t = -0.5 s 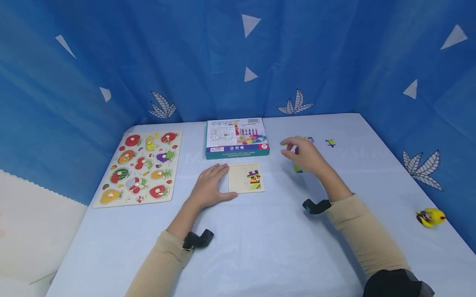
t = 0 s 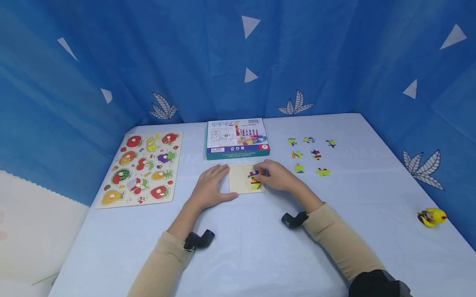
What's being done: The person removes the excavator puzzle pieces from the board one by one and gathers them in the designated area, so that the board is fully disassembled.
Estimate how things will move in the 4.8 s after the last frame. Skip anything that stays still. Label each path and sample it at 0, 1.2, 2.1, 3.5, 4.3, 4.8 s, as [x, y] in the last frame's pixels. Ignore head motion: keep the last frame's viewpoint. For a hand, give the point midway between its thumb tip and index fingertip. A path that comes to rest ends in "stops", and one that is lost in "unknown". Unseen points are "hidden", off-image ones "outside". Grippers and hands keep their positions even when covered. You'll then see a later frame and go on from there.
purple, red and yellow jigsaw piece: [254, 174] [255, 172] [312, 159] [332, 155] stops
right hand: [253, 175] [254, 175] [313, 162] [333, 151] [264, 172] [252, 187]

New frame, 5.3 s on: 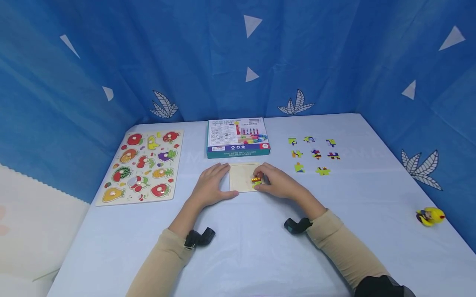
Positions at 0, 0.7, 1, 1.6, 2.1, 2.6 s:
green, yellow and red corner jigsaw piece: [257, 181] [256, 180] [263, 178] [317, 168] [345, 168] [345, 169]
right hand: [253, 184] [253, 184] [260, 181] [315, 168] [344, 167] [344, 170]

